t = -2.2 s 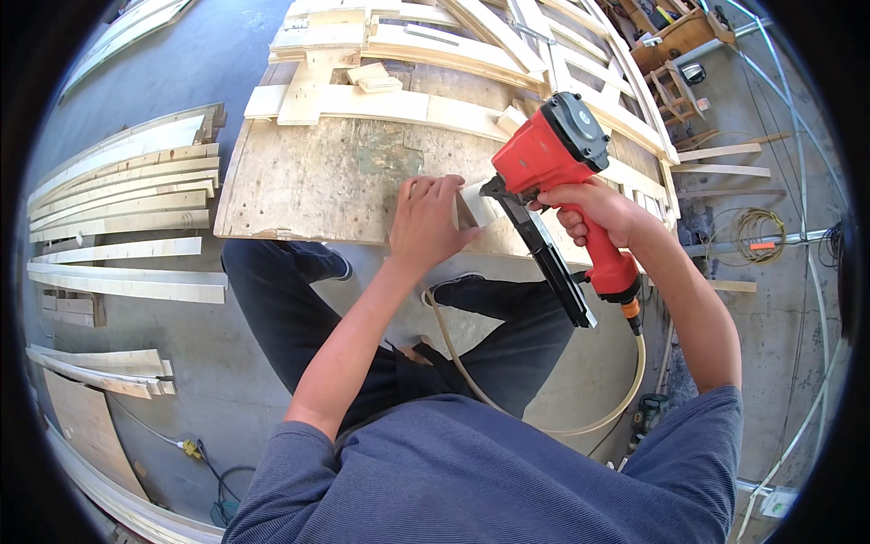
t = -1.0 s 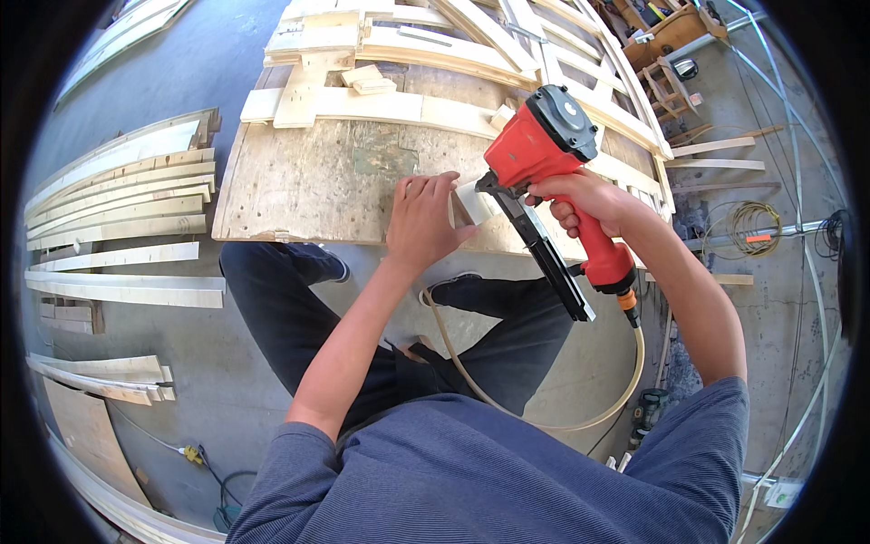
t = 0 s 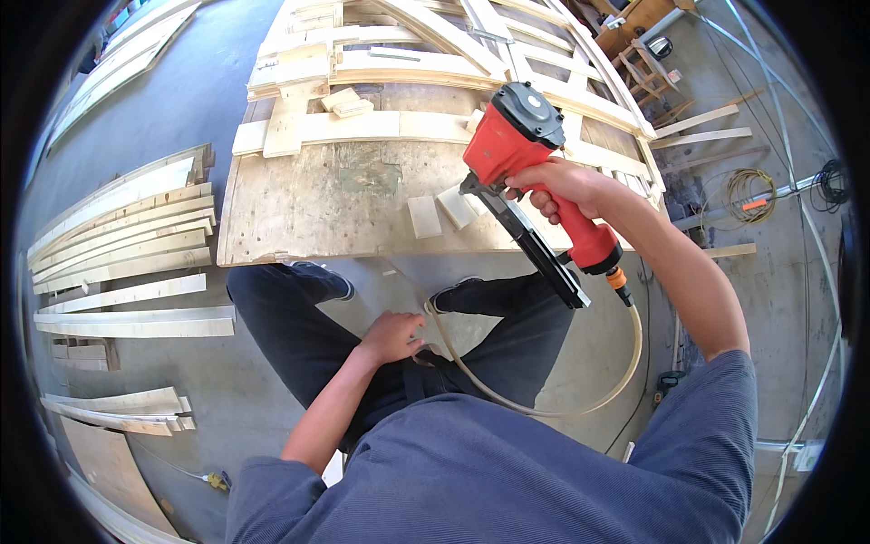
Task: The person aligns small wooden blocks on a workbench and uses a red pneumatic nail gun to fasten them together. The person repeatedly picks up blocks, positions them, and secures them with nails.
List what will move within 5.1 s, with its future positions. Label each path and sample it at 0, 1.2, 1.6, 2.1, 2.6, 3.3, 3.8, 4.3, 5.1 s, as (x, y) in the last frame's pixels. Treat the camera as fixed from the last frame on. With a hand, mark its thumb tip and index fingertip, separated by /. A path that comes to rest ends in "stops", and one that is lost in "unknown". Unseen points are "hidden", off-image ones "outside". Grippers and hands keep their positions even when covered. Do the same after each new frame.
red pneumatic nail gun: (523, 166) (588, 211) (560, 195) (578, 229) (590, 257) (600, 262) (625, 179) (617, 188) (620, 188)
joined wooden block assembly: (457, 207) (469, 199) (464, 201) (472, 197) (472, 198) (463, 201) (465, 201) (465, 203) (457, 200)
left hand: (421, 342)/(421, 327) (467, 225)/(443, 186) (456, 234)/(439, 189) (471, 220)/(445, 189) (467, 217)/(442, 189) (454, 223)/(442, 190) (459, 219)/(444, 185) (459, 225)/(444, 188) (424, 225)/(429, 185)
right hand: (508, 181)/(516, 197) (574, 214)/(573, 227) (545, 206)/(548, 218) (565, 240)/(577, 257) (577, 271)/(583, 284) (588, 273)/(589, 260) (622, 185)/(628, 190) (601, 194)/(621, 188) (434, 227)/(470, 193)

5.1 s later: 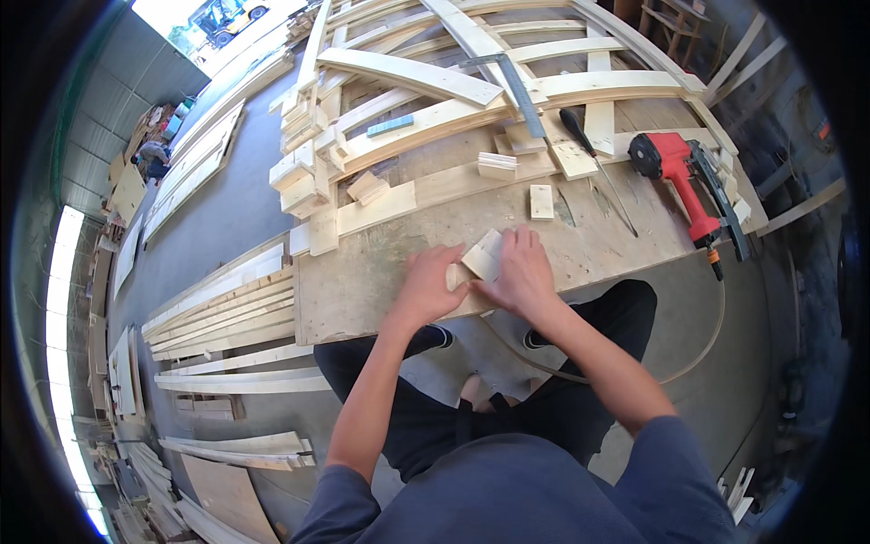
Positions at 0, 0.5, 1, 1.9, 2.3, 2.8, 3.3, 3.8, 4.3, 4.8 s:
long black-handled screwdriver: (594, 156) (594, 156) (594, 156) (594, 156) (594, 156) (594, 156) (594, 156) (600, 142) (662, 232) (577, 326)
small plain wooden block: (457, 276) (453, 279) (453, 279) (453, 279) hidden hidden hidden (473, 285) (447, 285) (447, 283)
left hand: (465, 285)/(463, 243) (427, 272)/(405, 241) (430, 272)/(400, 241) (467, 280)/(455, 252) (496, 288)/(464, 248) (502, 279)/(474, 254) (497, 283)/(471, 256) (482, 294)/(465, 249) (461, 334)/(457, 307) (446, 294)/(445, 273)
right hand: (477, 284)/(507, 239) (502, 276)/(500, 227) (521, 269)/(495, 220) (499, 269)/(504, 224) (514, 268)/(499, 229) (519, 267)/(487, 239) (512, 269)/(492, 246) (569, 133)/(583, 115) (706, 252)/(700, 234) (603, 361)/(600, 334)

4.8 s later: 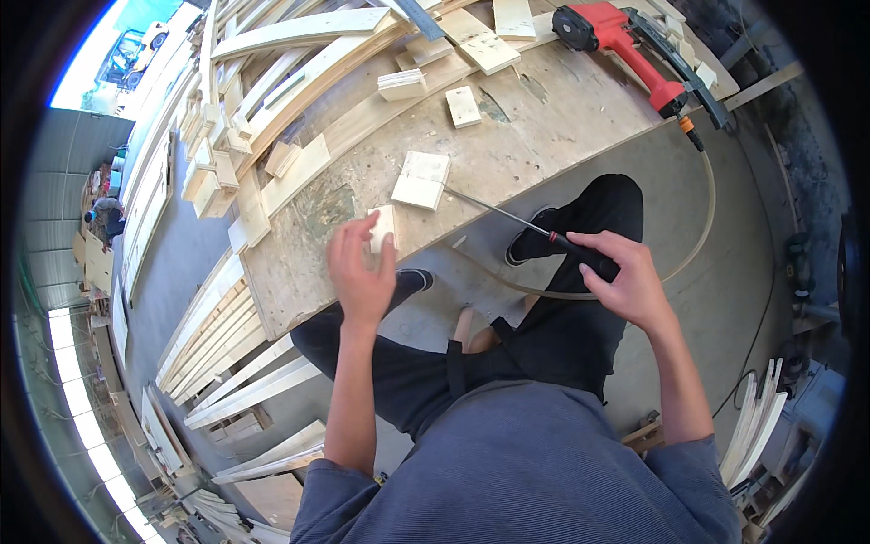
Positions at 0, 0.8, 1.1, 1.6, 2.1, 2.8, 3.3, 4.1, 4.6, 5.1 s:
long black-handled screwdriver: (546, 234) (530, 221) (523, 193) (539, 189) (523, 201) (433, 130) (522, 201) (536, 208) (516, 195) (356, 88)
joined wooden block assembly: (421, 180) (421, 180) (421, 180) (421, 180) (421, 180) (410, 173) (429, 170) (449, 161) (445, 163) (397, 102)
left hand: (387, 240)/(377, 218) (381, 238)/(360, 213) (387, 235)/(362, 210) (381, 236)/(357, 213) (382, 239)/(357, 213) (381, 237)/(355, 214) (380, 233)/(353, 210) stops
right hand: (587, 268)/(576, 237) (561, 250)/(556, 222) (547, 210)/(540, 191) (571, 207)/(562, 187) (547, 220)/(540, 200) (456, 111)/(468, 97) (552, 214)/(543, 197) (557, 227)/(548, 206) (536, 204)/(531, 188) (357, 78)/(384, 59)

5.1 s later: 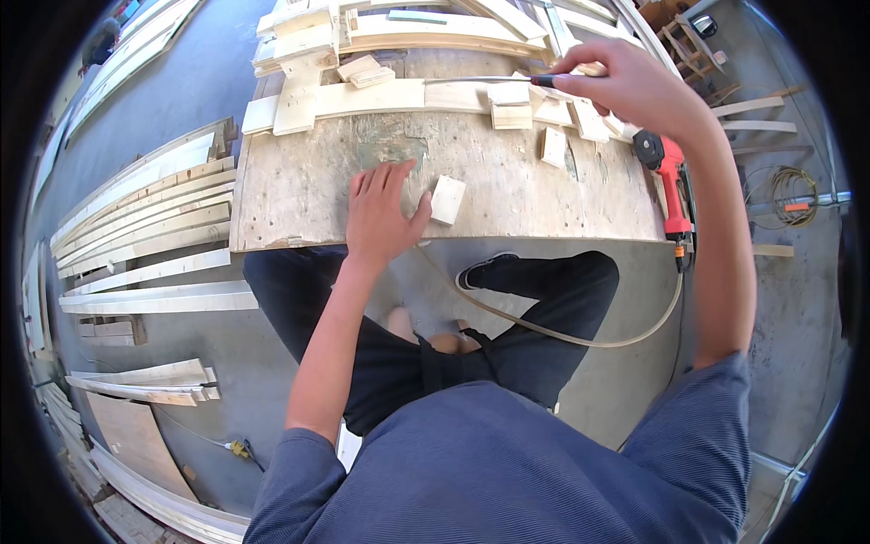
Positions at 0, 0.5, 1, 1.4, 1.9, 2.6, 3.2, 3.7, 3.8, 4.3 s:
long black-handled screwdriver: (531, 80) (622, 188) (614, 171) (621, 172) stops
joined wooden block assembly: (511, 107) (511, 107) (504, 109) (506, 137) (522, 218) (501, 204) (493, 209) (480, 222) (475, 223) (467, 213)
left hand: (423, 196)/(415, 162) (461, 155)/(449, 132) (484, 124)/(486, 85) (489, 148)/(476, 121) (481, 239)/(466, 199) (484, 206)/(468, 186) (481, 215)/(465, 197) (485, 225)/(470, 202) (479, 216)/(467, 206) (460, 212)/(449, 196)
right hand: (560, 82)/(569, 82) (620, 216)/(627, 210) (610, 199)/(624, 184) (514, 166)/(512, 148) (535, 241)/(531, 195) (518, 221)/(516, 196) (510, 225)/(511, 199) (503, 223)/(498, 198) (501, 215)/(494, 187) (481, 227)/(482, 214)

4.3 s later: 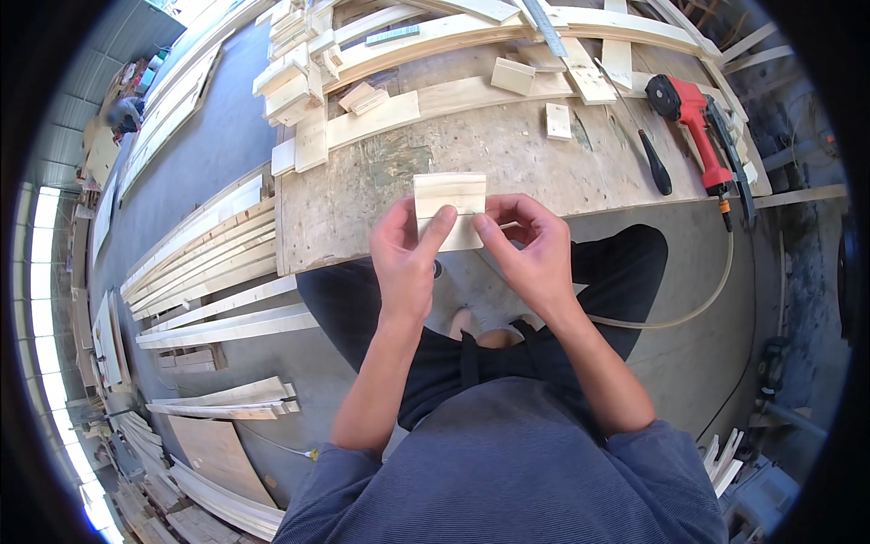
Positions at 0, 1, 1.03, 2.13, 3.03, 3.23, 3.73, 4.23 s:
long black-handled screwdriver: (639, 131) (639, 131) (639, 131) (639, 131) (639, 131) (637, 129) (629, 75) (537, 80)
joined wooden block assembly: (450, 209) (463, 206) (462, 206) (501, 176) (498, 174) (506, 167) (507, 169) (513, 169)
small wooden block with nails: (557, 121) (557, 121) (557, 121) (560, 120) (538, 174) hidden hidden hidden
left hand: (449, 210)/(442, 196) (459, 205)/(451, 195) (457, 204)/(451, 193) (502, 209)/(479, 153) (508, 194)/(499, 154) (514, 191)/(500, 148) (517, 192)/(503, 149) (524, 191)/(510, 148)
right hand: (477, 220)/(480, 206) (491, 205)/(487, 197) (491, 204)/(487, 196) (545, 141)/(559, 131) (536, 165)/(538, 151) (625, 115)/(635, 109) (585, 74)/(599, 107) (517, 71)/(541, 120)

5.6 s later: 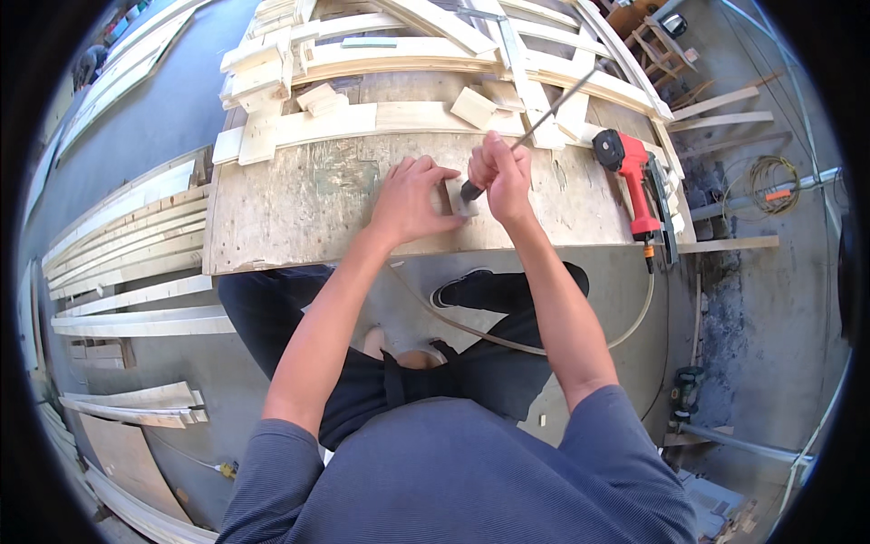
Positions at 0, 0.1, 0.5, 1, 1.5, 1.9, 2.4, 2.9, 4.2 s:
long black-handled screwdriver: (517, 144) (524, 131) (587, 162) (578, 164) stops
joined wooden block assembly: (455, 199) (455, 194) (460, 195) (445, 199) (438, 200) (432, 175) (450, 203) (448, 207) (431, 200)
small wooden block with nails: hidden hidden hidden (488, 171) (500, 168) (500, 168) (504, 169) (483, 178) (462, 202)
left hand: (458, 221)/(451, 180) (457, 219)/(450, 176) (462, 218)/(457, 175) (457, 222)/(450, 155) (447, 224)/(432, 167) (432, 190)/(424, 165) (453, 238)/(447, 193) (449, 237)/(436, 188) (407, 224)/(422, 172)
right hand: (490, 134)/(496, 170) (498, 127)/(500, 157) (583, 168)/(589, 160) (468, 181)/(495, 155) (488, 175)/(510, 151) (487, 174)/(511, 150) (488, 176)/(513, 148) (477, 183)/(486, 161) (457, 228)/(470, 174)

